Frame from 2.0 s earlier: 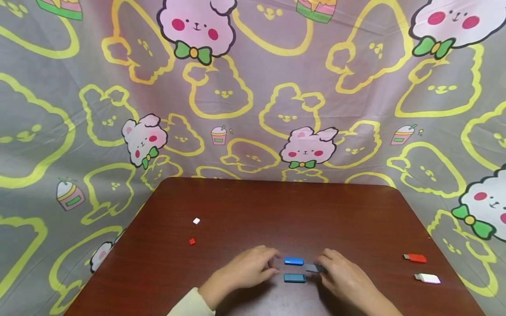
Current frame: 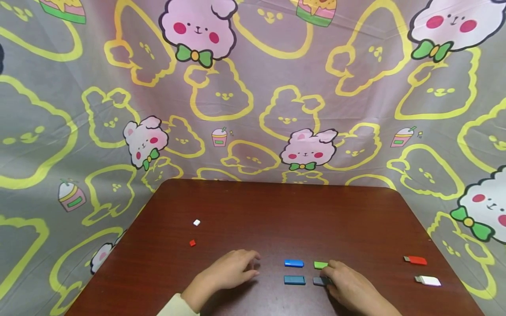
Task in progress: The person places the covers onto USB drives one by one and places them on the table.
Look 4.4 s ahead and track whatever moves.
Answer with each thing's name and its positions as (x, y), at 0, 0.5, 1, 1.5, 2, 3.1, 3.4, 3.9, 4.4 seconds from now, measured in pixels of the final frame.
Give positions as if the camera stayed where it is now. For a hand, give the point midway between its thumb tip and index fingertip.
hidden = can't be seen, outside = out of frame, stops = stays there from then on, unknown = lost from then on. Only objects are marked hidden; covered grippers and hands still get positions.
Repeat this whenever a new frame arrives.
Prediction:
left hand: (259, 267) (256, 265) (248, 258) (235, 252) (226, 250) (215, 245) (212, 245) (200, 239) (195, 242)
right hand: (325, 285) (326, 280) (334, 273) (346, 271) (354, 271) (367, 270) (371, 269) (390, 262) (404, 260)

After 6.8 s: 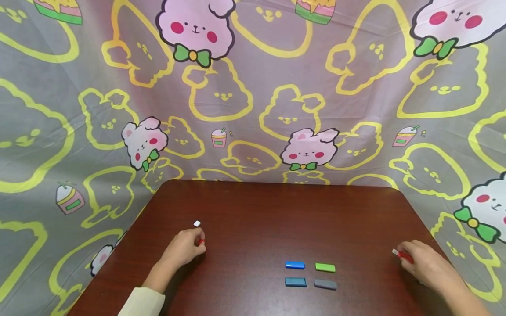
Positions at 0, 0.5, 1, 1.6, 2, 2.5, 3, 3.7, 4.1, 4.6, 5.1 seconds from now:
red USB drive: (403, 255) (380, 258) (365, 261) (349, 262) (329, 266) (315, 270) (311, 271) (297, 271) (295, 270) (294, 271) (291, 268)
red USB cap: (202, 241) (222, 241) (234, 248) (244, 250) (259, 258) (268, 263) (274, 266) (282, 270) stops
left hand: (201, 245) (222, 245) (234, 250) (244, 254) (258, 262) (268, 267) (274, 270) (282, 272) (283, 272) (284, 272) (283, 268)
right hand: (402, 259) (378, 262) (363, 265) (347, 265) (328, 268) (313, 272) (308, 273) (295, 273) (294, 273) stops

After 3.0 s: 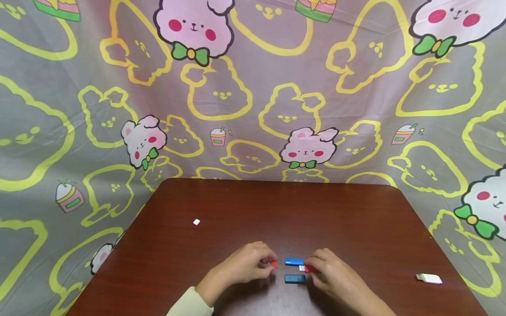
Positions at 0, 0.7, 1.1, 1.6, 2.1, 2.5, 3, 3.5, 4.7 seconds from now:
red USB drive: (310, 269) (296, 269) (294, 268) (293, 268) (291, 266) (287, 265) (281, 265) (276, 266) (266, 274)
red USB cap: (274, 263) (281, 268) (282, 268) (283, 268) (281, 264) (280, 264) (274, 263) (267, 263) (259, 273)
left hand: (273, 267) (281, 270) (282, 270) (283, 270) (282, 266) (281, 265) (273, 266) (266, 265) (258, 272)
right hand: (307, 270) (294, 271) (293, 270) (291, 270) (290, 267) (285, 267) (279, 266) (279, 269) (273, 277)

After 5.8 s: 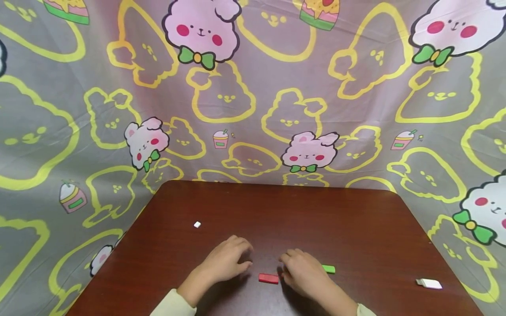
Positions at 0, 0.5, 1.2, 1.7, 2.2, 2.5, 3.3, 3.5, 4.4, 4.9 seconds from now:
white USB drive: (429, 284) (429, 284) (429, 284) (429, 284) (429, 284) hidden hidden hidden (426, 280) (419, 275)
left hand: (251, 258) (234, 244) (215, 234) (212, 231) (205, 227) (203, 227) (199, 226) stops
right hand: (283, 269) (315, 263) (351, 265) (361, 266) (381, 268) (392, 272) (410, 278) (413, 279) (425, 285) unknown

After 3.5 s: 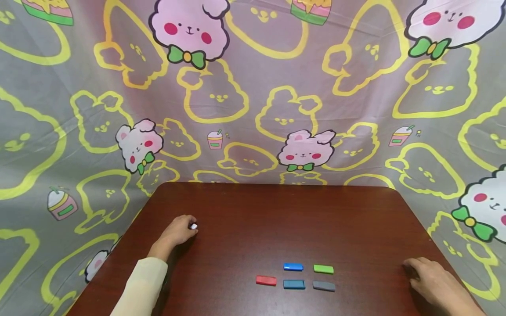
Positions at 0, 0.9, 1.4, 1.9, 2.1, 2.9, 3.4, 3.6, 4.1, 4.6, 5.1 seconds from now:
white USB drive: hidden (426, 279) (419, 275) (411, 271) (399, 268) (351, 263) (315, 263) (301, 263) (282, 261) (276, 258) (271, 255)
white USB cap: (194, 226) (194, 226) (193, 227) (197, 227) (204, 227) (234, 243) (250, 251) (254, 253) (263, 256) stops
left hand: (195, 228) (194, 228) (193, 228) (199, 230) (208, 232) (237, 244) (251, 252) (256, 255) (264, 258) stops
right hand: (412, 278) (425, 284) unknown

